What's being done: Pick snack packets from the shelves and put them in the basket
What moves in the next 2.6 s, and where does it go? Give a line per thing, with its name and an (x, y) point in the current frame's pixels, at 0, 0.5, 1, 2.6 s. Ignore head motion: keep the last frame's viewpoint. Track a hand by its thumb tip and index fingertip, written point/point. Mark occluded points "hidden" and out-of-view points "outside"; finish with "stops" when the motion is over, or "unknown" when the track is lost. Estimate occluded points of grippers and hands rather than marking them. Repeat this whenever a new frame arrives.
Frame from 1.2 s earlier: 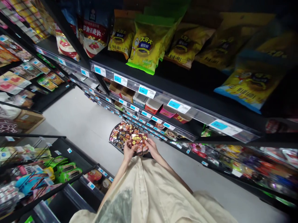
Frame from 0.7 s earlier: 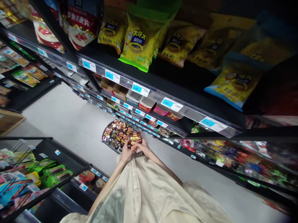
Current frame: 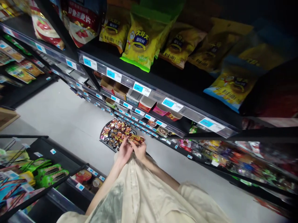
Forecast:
dark red-brown snack packet: (136, 140) (138, 138) (138, 144) (121, 144)
left hand: (127, 138)/(129, 136) (133, 144)/(131, 139) (136, 147)/(133, 143) (126, 145)/(126, 143)
right hand: (131, 142)/(133, 138) (135, 143)/(137, 135) (140, 147)/(140, 143) (156, 128)/(157, 125)

